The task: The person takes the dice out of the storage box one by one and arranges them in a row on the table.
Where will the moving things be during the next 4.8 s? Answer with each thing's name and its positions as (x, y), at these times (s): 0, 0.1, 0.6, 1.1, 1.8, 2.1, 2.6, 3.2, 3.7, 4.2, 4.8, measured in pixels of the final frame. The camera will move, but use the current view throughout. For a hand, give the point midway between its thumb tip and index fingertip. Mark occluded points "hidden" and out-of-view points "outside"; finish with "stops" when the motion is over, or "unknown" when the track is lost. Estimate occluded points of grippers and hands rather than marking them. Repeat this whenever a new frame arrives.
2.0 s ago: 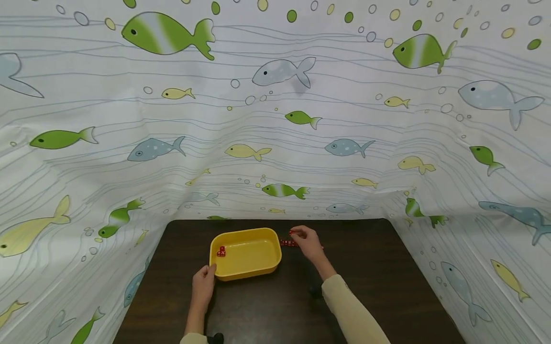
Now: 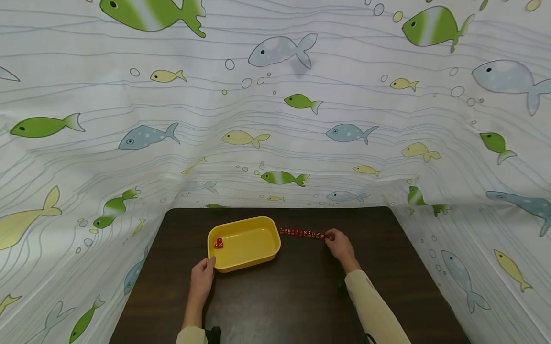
right hand: (322, 239) (322, 239) (327, 236) (320, 226) (251, 234) (229, 241) (214, 249) (214, 251) (217, 255) stops

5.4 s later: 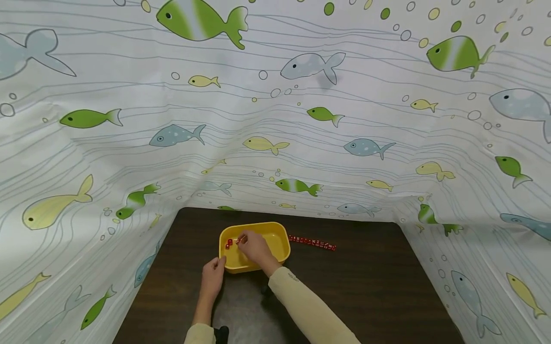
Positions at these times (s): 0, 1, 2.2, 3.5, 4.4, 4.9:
red die: (241, 241) (266, 232) (318, 227) (342, 246) (339, 247) (337, 249)
right hand: (233, 246) (260, 232) (314, 228) (338, 249) stops

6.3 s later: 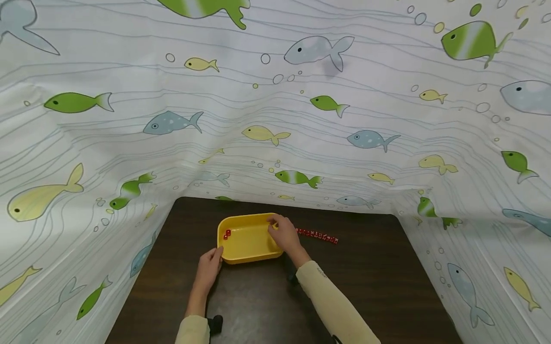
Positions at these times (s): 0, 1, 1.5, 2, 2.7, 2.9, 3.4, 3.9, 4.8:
red die: (226, 236) (226, 236) (226, 236) (229, 240) (232, 242) (233, 241) (236, 235) (242, 232) (265, 228)
right hand: (263, 226) (223, 241) (220, 245) (223, 247) (224, 251) (224, 249) (226, 241) (235, 235) (258, 229)

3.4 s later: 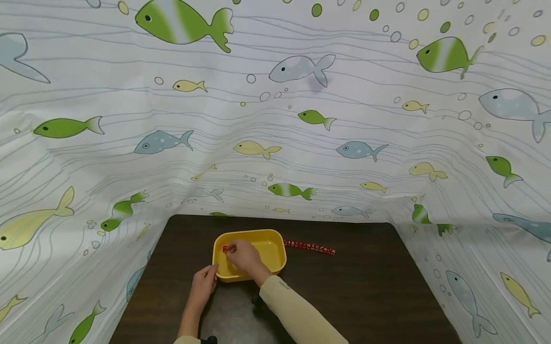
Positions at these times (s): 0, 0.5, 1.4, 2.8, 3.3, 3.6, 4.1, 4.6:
red die: (231, 249) (237, 246) (260, 241) (311, 238) (331, 240) (338, 243) (340, 252) (340, 252)
right hand: (221, 256) (229, 249) (253, 242) (307, 240) (327, 241) (333, 244) (337, 252) (335, 254)

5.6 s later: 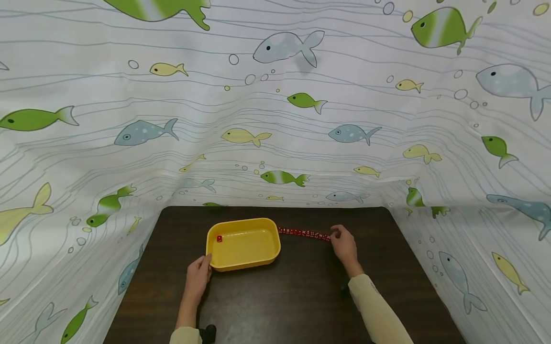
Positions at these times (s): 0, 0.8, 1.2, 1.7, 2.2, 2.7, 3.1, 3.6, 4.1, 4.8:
red die: (220, 239) (220, 239) (220, 239) (220, 239) (220, 239) (219, 244) (220, 245) (225, 236) (238, 226) (264, 217)
right hand: (328, 233) (257, 230) (235, 232) (216, 240) (214, 245) (212, 251) (211, 251) (218, 241) (232, 230) (259, 219)

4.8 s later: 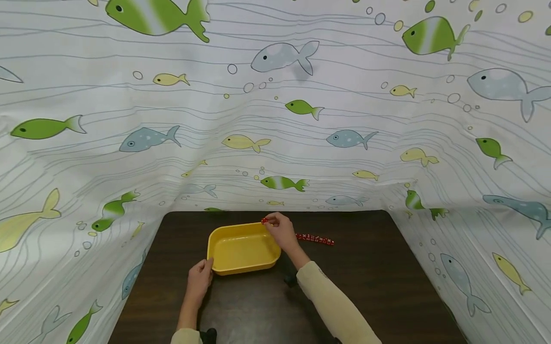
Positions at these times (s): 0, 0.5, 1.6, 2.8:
red die: (264, 221) (283, 218) (325, 231) hidden
right hand: (260, 223) (279, 220) (324, 233) unknown

